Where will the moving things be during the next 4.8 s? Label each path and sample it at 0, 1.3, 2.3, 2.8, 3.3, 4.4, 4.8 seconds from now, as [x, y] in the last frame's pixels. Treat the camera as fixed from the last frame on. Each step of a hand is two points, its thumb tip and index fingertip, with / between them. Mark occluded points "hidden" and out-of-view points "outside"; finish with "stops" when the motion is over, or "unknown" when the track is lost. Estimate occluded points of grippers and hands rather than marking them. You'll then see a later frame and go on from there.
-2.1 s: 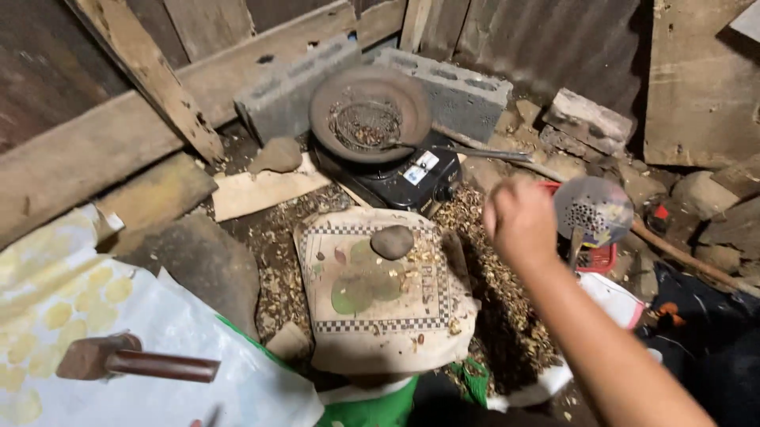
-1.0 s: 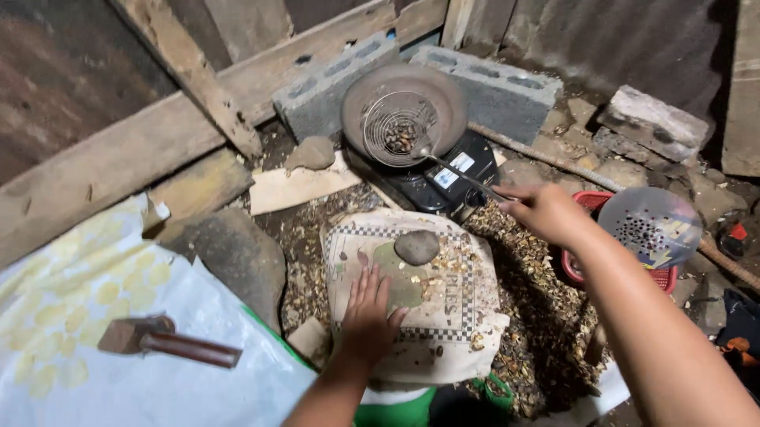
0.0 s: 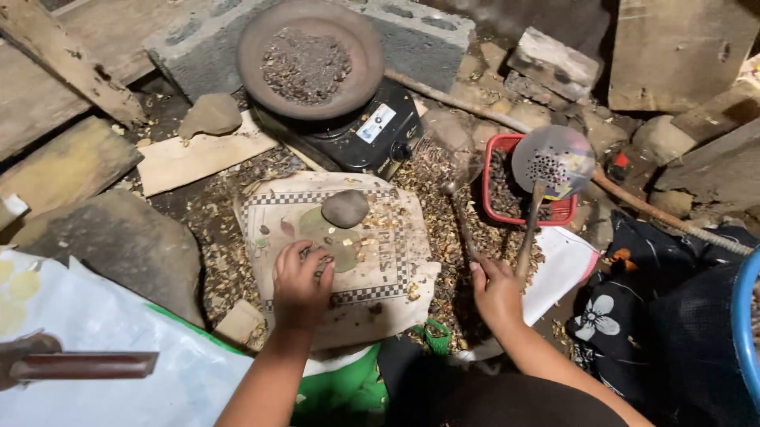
wire mesh skimmer with metal handle: [451, 176] [428, 171] stops
perforated metal ladle with wooden handle: [549, 171] [355, 24] [301, 82] [296, 54] [320, 57] stops
round grey pounding stone: [344, 209] [344, 209] [344, 209] [344, 209] [344, 209] [349, 251] [363, 240]
left hand: [334, 263]/[327, 254] [319, 273]/[309, 251] [315, 263]/[305, 245] [311, 263]/[300, 245] [277, 261]/[280, 245] [316, 265]/[312, 253] [317, 259]/[308, 254]
right hand: [470, 262]/[474, 249] [420, 107]/[409, 77] [359, 118]/[350, 119] [374, 126]/[365, 102] [331, 161]/[327, 154] [338, 266]/[330, 237] [340, 253]/[343, 230]

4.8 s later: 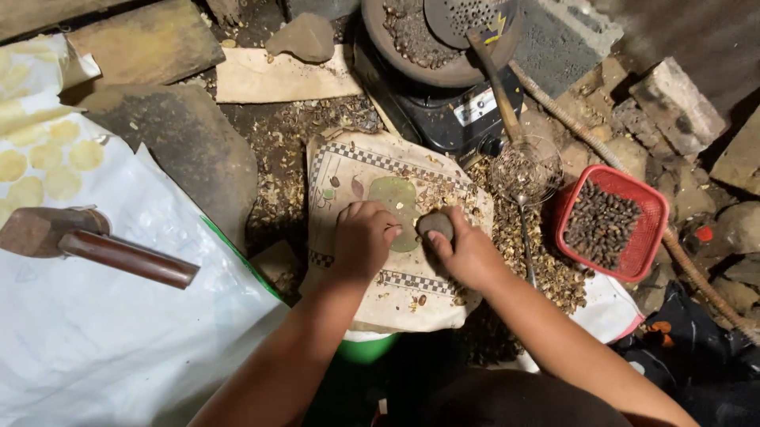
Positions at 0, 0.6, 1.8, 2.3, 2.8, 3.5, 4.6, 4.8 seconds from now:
round grey pounding stone: [436, 227] [426, 215] [414, 207] [411, 224] [408, 205] [398, 208] [395, 195] [399, 193]
left hand: [398, 231]/[394, 224] [386, 231]/[388, 219] [380, 230]/[378, 217] [386, 229]/[383, 216] [378, 224]/[378, 206] [377, 227]/[375, 211] [373, 228]/[373, 212] [369, 220]/[364, 214]
right hand: [430, 236]/[437, 213] [424, 232]/[426, 204] [412, 223]/[413, 194] [413, 238]/[412, 210] [407, 222]/[410, 196] [406, 222]/[404, 190] [400, 213]/[403, 184] [402, 211]/[407, 188]

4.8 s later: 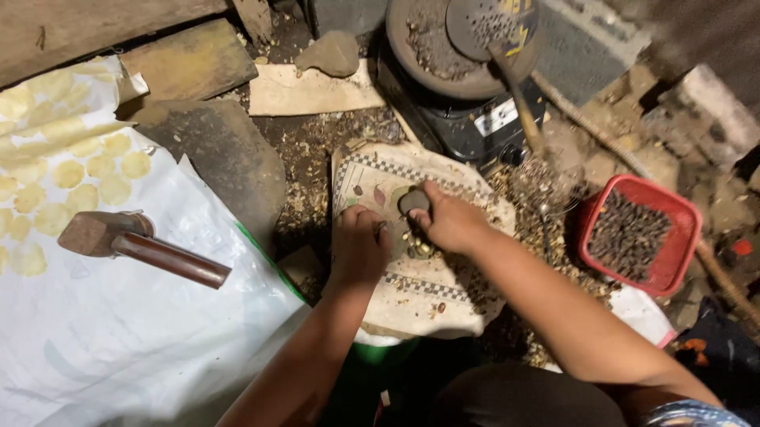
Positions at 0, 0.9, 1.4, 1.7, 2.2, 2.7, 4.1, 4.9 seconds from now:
round grey pounding stone: [414, 203] [407, 206] [388, 203] [394, 206] [414, 208] [450, 221] [470, 208] [451, 199]
left hand: [386, 229]/[381, 223] [367, 224]/[383, 210] [367, 240]/[365, 212] [368, 241]/[369, 211] [392, 244]/[396, 225] [408, 217]/[407, 213] [425, 253]/[428, 249] [424, 279]/[421, 253]
right hand: [417, 220]/[422, 198] [411, 223]/[411, 197] [393, 220]/[391, 190] [396, 223]/[402, 200] [417, 218]/[418, 189] [452, 232]/[456, 208] [466, 223]/[472, 201] [449, 217]/[457, 194]

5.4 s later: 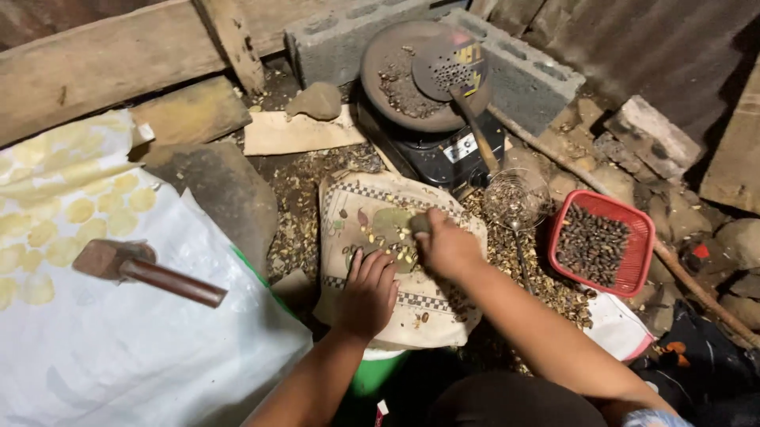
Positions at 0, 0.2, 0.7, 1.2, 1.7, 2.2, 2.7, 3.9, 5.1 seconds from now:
round grey pounding stone: [422, 224] [453, 230] [459, 237] stops
left hand: [398, 282]/[395, 265] [396, 279]/[393, 263] [396, 280]/[394, 262] [397, 279]/[396, 263] [385, 271]/[391, 257] [403, 306]/[399, 291] [384, 295]/[390, 310] [388, 286]/[393, 291] [382, 269]/[395, 268]
right hand: [421, 237]/[431, 220] [445, 248]/[450, 217] [404, 229]/[405, 229] [393, 195]/[395, 193] [415, 251]/[411, 239] [402, 297]/[403, 311] [410, 253]/[409, 247] [397, 247]/[394, 244] [427, 271]/[441, 279]

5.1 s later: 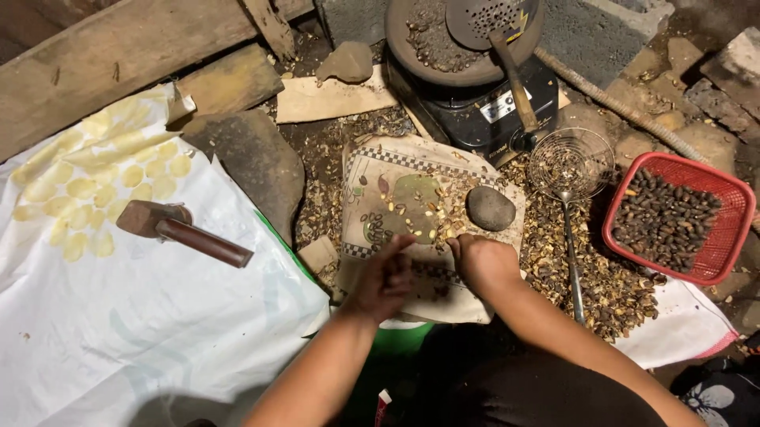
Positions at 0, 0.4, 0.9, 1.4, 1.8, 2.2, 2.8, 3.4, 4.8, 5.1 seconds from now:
round grey pounding stone: [490, 208] [490, 208] [490, 208] [490, 208] [489, 205] [468, 216] [427, 216] [498, 212] stops
left hand: [398, 240]/[413, 239] [381, 235]/[397, 229] [373, 237]/[383, 244] [394, 236]/[399, 251] [413, 247]/[411, 250] [414, 239]/[412, 239] [424, 268]/[427, 266] [417, 263]/[414, 266] [363, 236]/[377, 239] [380, 243]/[390, 238]
right hand: [450, 244]/[467, 252] [471, 245]/[479, 248] [448, 237]/[452, 231] [417, 241]/[416, 243] [475, 223]/[486, 191] [458, 210]/[463, 192] [427, 227]/[427, 204] [416, 240]/[419, 235] [404, 274]/[404, 257] [432, 250]/[421, 248]

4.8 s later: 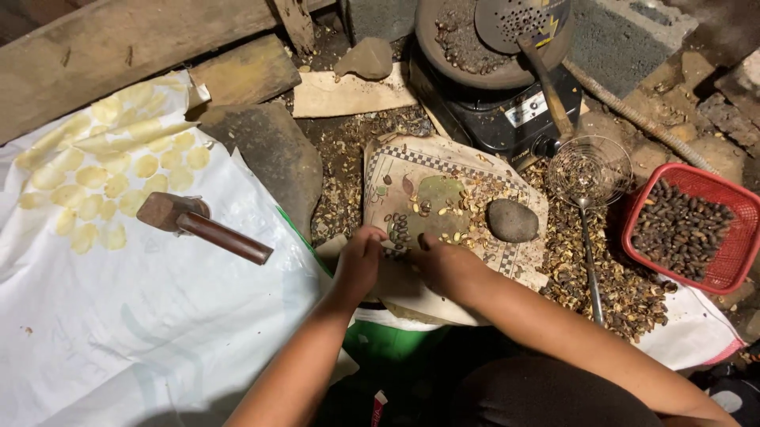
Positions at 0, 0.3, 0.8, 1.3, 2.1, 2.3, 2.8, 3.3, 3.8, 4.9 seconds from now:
hammer with square head and brown handle: [194, 222] [194, 222] [194, 222] [194, 222] [194, 222] [194, 222] [194, 222] [194, 222] [194, 222] [176, 201]
left hand: [376, 238]/[389, 240] [394, 245]/[404, 240] [410, 207]/[409, 198] [418, 218]/[423, 229] [365, 200]/[383, 170] [373, 212]/[379, 216] [369, 221]/[374, 221] [366, 202]/[374, 210] [135, 232]/[142, 237] [152, 229]/[146, 221]
right hand: [418, 278]/[419, 260] [449, 254]/[438, 252] [448, 228]/[445, 214] [457, 240]/[447, 233] [459, 241]/[462, 227] [451, 249]/[450, 237] [422, 270]/[414, 257] [415, 207]/[417, 189] [223, 249]/[235, 219] [186, 213]/[209, 191]

